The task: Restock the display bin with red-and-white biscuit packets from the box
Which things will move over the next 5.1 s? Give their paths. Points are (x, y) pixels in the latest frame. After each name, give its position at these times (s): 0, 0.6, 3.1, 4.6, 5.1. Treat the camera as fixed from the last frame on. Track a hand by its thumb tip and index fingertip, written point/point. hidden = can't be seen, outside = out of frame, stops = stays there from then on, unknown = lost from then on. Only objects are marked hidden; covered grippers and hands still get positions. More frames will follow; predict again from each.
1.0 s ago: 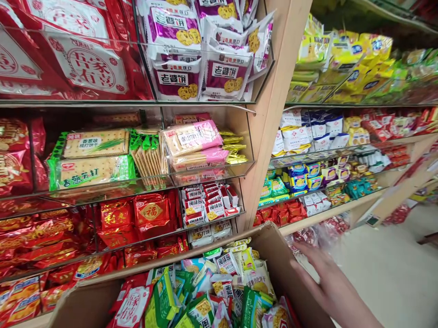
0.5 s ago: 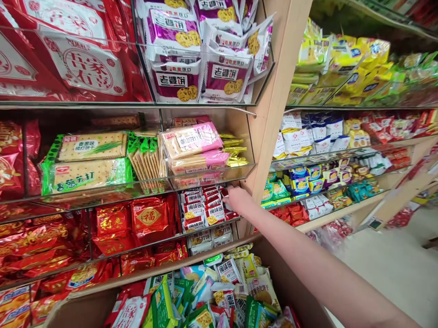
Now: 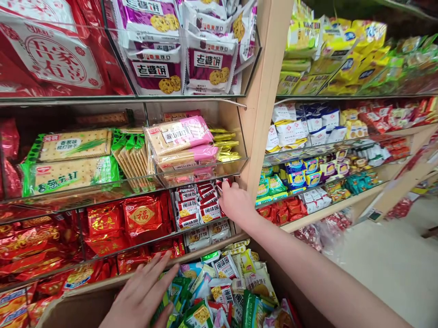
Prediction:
small stack of red-and-white biscuit packets: (222, 191) (230, 227) (222, 183) hidden hidden
left hand: (171, 290)/(183, 258) (238, 237)/(227, 201) (222, 188)/(211, 178) (199, 215)/(199, 198) (189, 210)/(197, 197)
right hand: (225, 195)/(225, 185) (241, 237)/(240, 216) (241, 276)/(236, 272) unknown

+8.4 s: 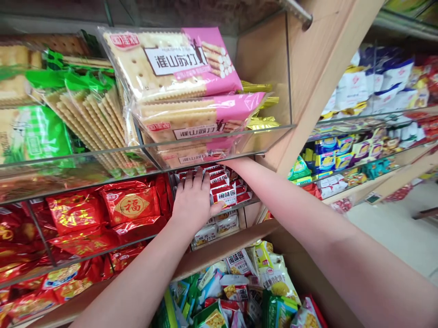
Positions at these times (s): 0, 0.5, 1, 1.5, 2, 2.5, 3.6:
left hand: (220, 200)/(207, 173) (210, 194)/(204, 169) (204, 182)/(199, 174) (198, 225)/(197, 207) (196, 228)/(197, 206) (193, 227)/(197, 207) (219, 189)/(212, 171)

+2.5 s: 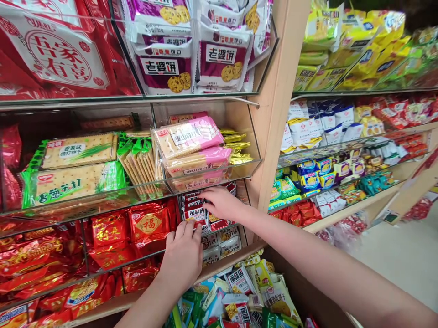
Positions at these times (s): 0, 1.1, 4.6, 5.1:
left hand: (197, 241)/(201, 225) (218, 209)/(213, 194) (225, 213)/(215, 188) (225, 216)/(216, 188)
right hand: (203, 206)/(198, 200) (229, 193)/(221, 188) unknown

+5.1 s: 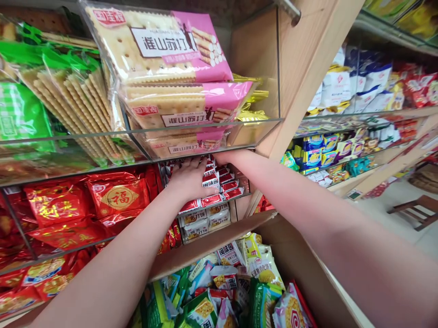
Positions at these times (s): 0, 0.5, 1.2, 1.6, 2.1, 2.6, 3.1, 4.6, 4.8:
red-and-white biscuit packet: (229, 254) (229, 254) (227, 256) (257, 203) (238, 181) (227, 167) stops
red-and-white biscuit packet: (224, 280) (224, 280) (224, 280) (224, 280) (224, 280) (224, 280) (220, 277) (225, 265) (233, 278)
left hand: (217, 190)/(208, 158) (215, 191)/(208, 157) (206, 277)/(219, 240) (139, 287)/(156, 256) (152, 262)/(158, 237) (154, 262)/(157, 237) (149, 267)/(158, 240) (227, 258)/(206, 244) (224, 261)/(212, 250)

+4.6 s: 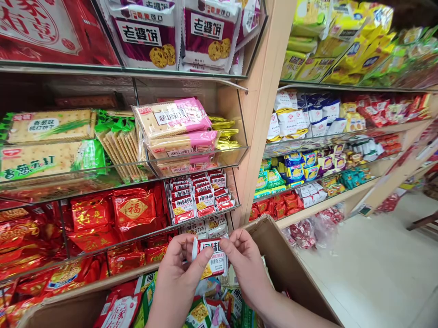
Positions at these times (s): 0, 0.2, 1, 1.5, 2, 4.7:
red-and-white biscuit packet: (211, 258) (216, 267) (221, 263) (225, 187) (218, 191) (223, 187)
pink cookie packet with red spiral logo: (279, 324) (279, 324) (279, 324) (279, 324) (279, 324) outside
left hand: (210, 248)/(198, 241) (206, 246)/(201, 245) (197, 242)/(197, 252) (207, 202)/(205, 185) (206, 200)/(202, 184) outside
right hand: (224, 237)/(229, 246) (231, 228)/(228, 245) (237, 223)/(236, 240) (230, 193)/(230, 186) (216, 181)/(214, 181) outside

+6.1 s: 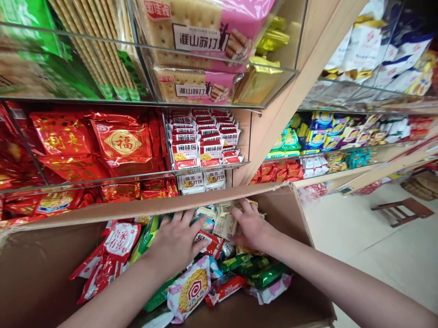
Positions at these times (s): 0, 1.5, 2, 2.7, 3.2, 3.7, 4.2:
red-and-white biscuit packet: hidden (246, 213) (255, 212) (213, 222) (241, 147) (228, 140) hidden
pink cookie packet with red spiral logo: (191, 289) hidden (200, 297) hidden hidden hidden hidden
right hand: (233, 243)/(228, 209) (243, 219)/(243, 210) (263, 219)/(257, 211) (224, 227)/(235, 217) (249, 153)/(245, 144) (233, 137)/(230, 137) (232, 135)/(229, 131)

